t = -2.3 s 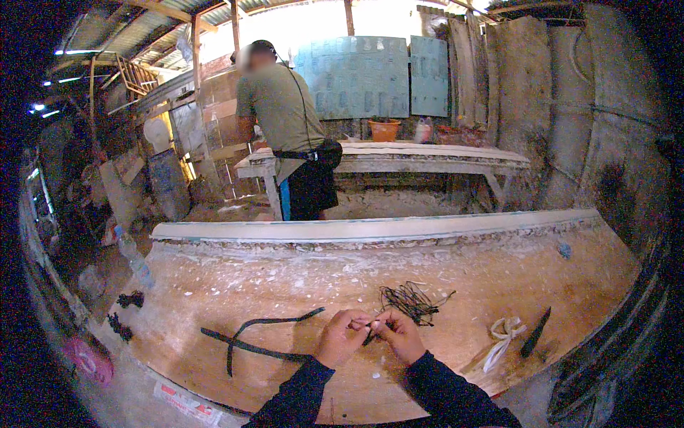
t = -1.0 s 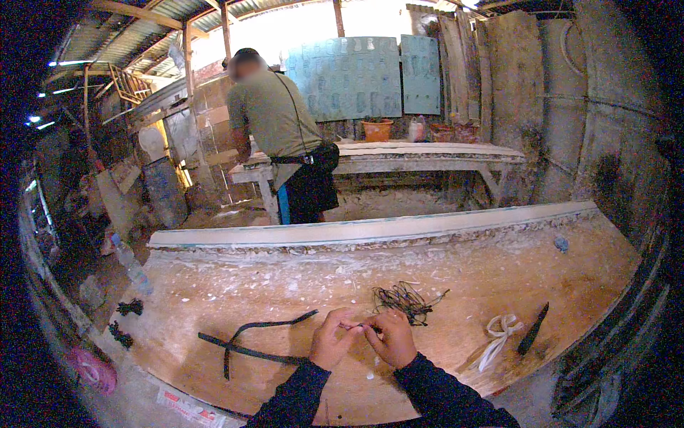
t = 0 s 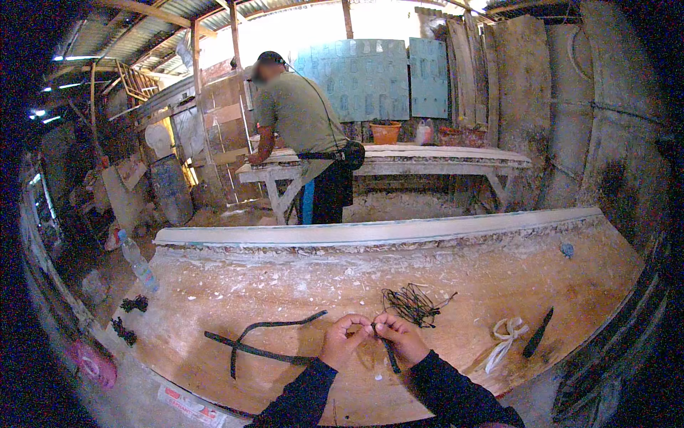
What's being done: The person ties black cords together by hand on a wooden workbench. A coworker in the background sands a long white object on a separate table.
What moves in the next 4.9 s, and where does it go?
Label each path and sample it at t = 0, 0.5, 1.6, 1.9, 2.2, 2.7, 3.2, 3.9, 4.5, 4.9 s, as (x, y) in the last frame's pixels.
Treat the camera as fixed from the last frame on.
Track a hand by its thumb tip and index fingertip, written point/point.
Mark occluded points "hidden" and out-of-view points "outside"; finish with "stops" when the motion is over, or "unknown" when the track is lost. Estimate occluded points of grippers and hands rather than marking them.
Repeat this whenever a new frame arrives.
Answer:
thin black cord strip: (383, 340) (373, 341) (376, 346) (376, 346) (376, 345) (376, 350) (380, 343) (385, 329) (370, 330) (379, 347)
left hand: (368, 329)/(367, 325) (367, 329)/(366, 322) (371, 331)/(367, 323) (372, 331)/(370, 321) (373, 332)/(371, 326) (369, 332)/(370, 329) (369, 345)/(367, 344) (369, 332)/(369, 332) (364, 330)/(364, 336) (365, 341)/(360, 348)
right hand: (378, 327)/(374, 327) (376, 326)/(373, 323) (374, 331)/(371, 326) (374, 330)/(373, 327) (375, 331)/(375, 328) (372, 335)/(371, 331) (375, 336)/(385, 333) (387, 323)/(397, 321) (372, 335)/(375, 335) (379, 340)/(386, 347)

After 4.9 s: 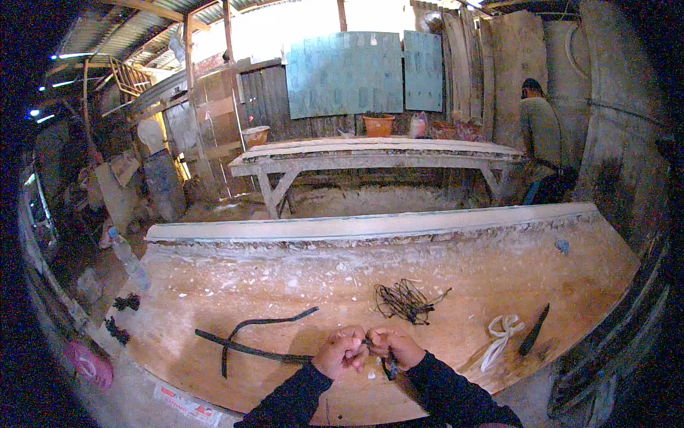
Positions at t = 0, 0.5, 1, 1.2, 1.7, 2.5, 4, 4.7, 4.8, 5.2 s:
thin black cord strip: (372, 346) (372, 342) (375, 312) (370, 313) (358, 313) (369, 316) (383, 330) (334, 332) (334, 334) (360, 319)
left hand: (357, 340)/(352, 346) (351, 332)/(351, 340) (364, 326)/(360, 311) (350, 319)/(347, 311) (337, 313)/(336, 315) (358, 328)/(349, 327) (368, 354)/(365, 347) (324, 309)/(323, 305) (325, 311)/(325, 306) (348, 327)/(347, 323)
right hand: (372, 338)/(380, 345) (374, 329)/(377, 342) (391, 305)/(388, 303) (400, 300)/(396, 297) (393, 315)/(382, 309) (389, 309)/(389, 300) (391, 305)/(394, 301) (357, 356)/(346, 350) (356, 358)/(342, 351) (373, 340)/(373, 337)

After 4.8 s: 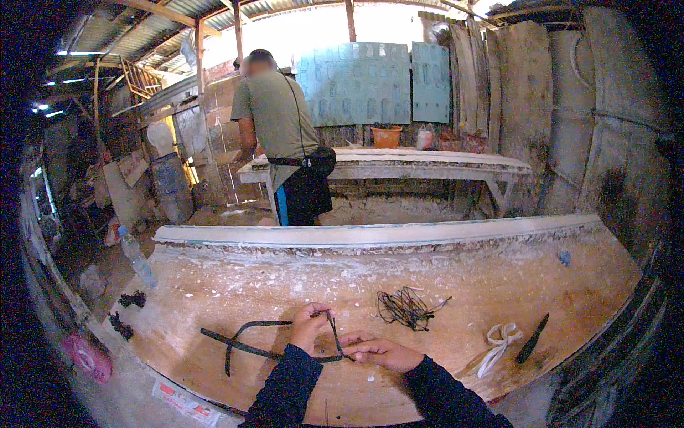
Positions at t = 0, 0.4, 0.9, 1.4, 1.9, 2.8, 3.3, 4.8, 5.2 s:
thin black cord strip: (336, 337) (362, 324) (380, 325) (344, 336) (350, 335) (379, 336) (390, 336) (374, 326) (379, 334)
left hand: (328, 316)/(328, 311) (350, 331)/(349, 328) (373, 342)/(369, 340) (338, 316)/(333, 317) (339, 323)/(340, 319) (369, 350)/(368, 347) (387, 361)/(376, 357) (364, 341)/(359, 340) (379, 351)/(362, 348)
right hand: (356, 361)/(343, 354) (373, 344)/(373, 341) (398, 309)/(397, 299) (358, 360)/(351, 353) (362, 356)/(361, 353) (381, 325)/(393, 322) (393, 312)/(396, 301) (393, 316)/(398, 316) (388, 311)/(384, 306)

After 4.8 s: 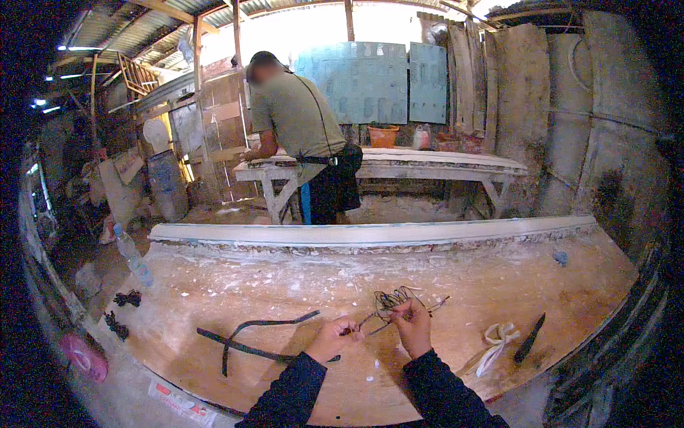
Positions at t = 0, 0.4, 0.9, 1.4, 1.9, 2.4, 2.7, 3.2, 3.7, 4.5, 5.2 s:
thin black cord strip: (372, 322) (377, 330) (346, 322) (342, 333) (374, 329) (380, 327) (367, 316) (334, 332) (362, 316) (380, 329) (337, 330)
left hand: (362, 338)/(358, 336) (378, 347)/(361, 345) (327, 308)/(323, 306) (331, 312)/(329, 310) (365, 337)/(361, 332) (374, 343)/(369, 341) (358, 323)/(349, 324) (330, 309)/(325, 307) (352, 324)/(349, 322) (379, 347)/(371, 348) (328, 310)/(323, 312)
right hand: (391, 312)/(396, 312) (386, 307)/(383, 302) (361, 339)/(359, 331) (352, 356)/(348, 349) (383, 318)/(386, 318) (395, 306)/(396, 297) (389, 309)/(387, 300) (344, 360)/(339, 355) (371, 326)/(373, 325) (390, 309)/(389, 298) (351, 357)/(346, 349)

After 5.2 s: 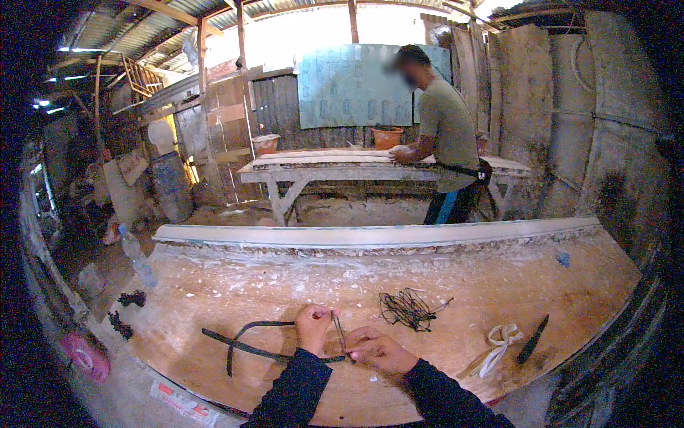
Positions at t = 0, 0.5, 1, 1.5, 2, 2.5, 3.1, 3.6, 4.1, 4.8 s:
thin black cord strip: (341, 334) (348, 341) (373, 324) (396, 334) (380, 319) (349, 329) (352, 339) (376, 328) (393, 331) (361, 318)
left hand: (332, 314)/(327, 316) (345, 322)/(343, 321) (368, 336)/(366, 336) (395, 358)/(395, 358) (367, 331)/(368, 332) (337, 313)/(332, 311) (342, 321)/(341, 317) (369, 337)/(370, 336) (388, 356)/(388, 356) (337, 311)/(338, 315)
right hand: (355, 361)/(350, 353) (353, 365)/(352, 361) (380, 327)/(388, 326) (393, 311)/(403, 309) (395, 310)/(397, 307) (364, 347)/(361, 343) (359, 356)/(359, 351) (385, 321)/(392, 319) (396, 309)/(397, 300) (380, 328)/(380, 327)

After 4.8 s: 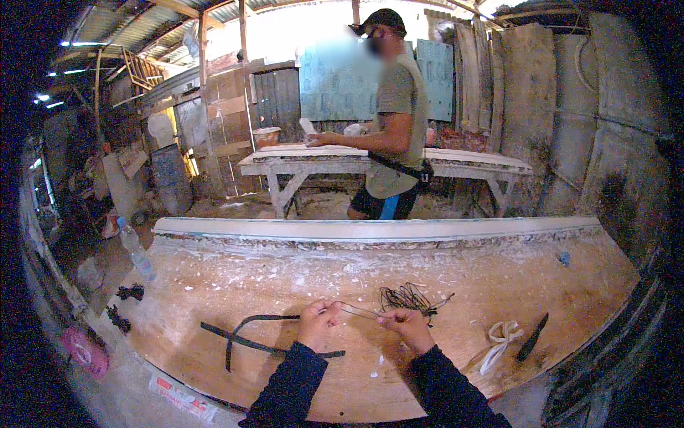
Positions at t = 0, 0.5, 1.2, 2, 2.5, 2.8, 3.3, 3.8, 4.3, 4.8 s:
thin black cord strip: (361, 312) (340, 323) hidden hidden hidden hidden hidden hidden hidden hidden
long curved black strip: (259, 317) (259, 317) (259, 318) (286, 294) (356, 315) (363, 313) (366, 326) stops
left hand: (337, 305)/(338, 309) (322, 301)/(321, 302) (284, 314)/(288, 305) (301, 299)/(302, 294) (340, 308)/(339, 310) (322, 299)/(323, 301) (354, 313)/(353, 312) (356, 319)/(360, 320) (360, 322)/(365, 324) (362, 323)/(366, 325)
right hand: (381, 323)/(381, 322) (353, 342)/(356, 345) (414, 305)/(419, 303) (378, 325)/(378, 319) (367, 330)/(369, 309) (373, 325)/(375, 319) (371, 326)/(368, 332) (372, 328)/(371, 324) stops

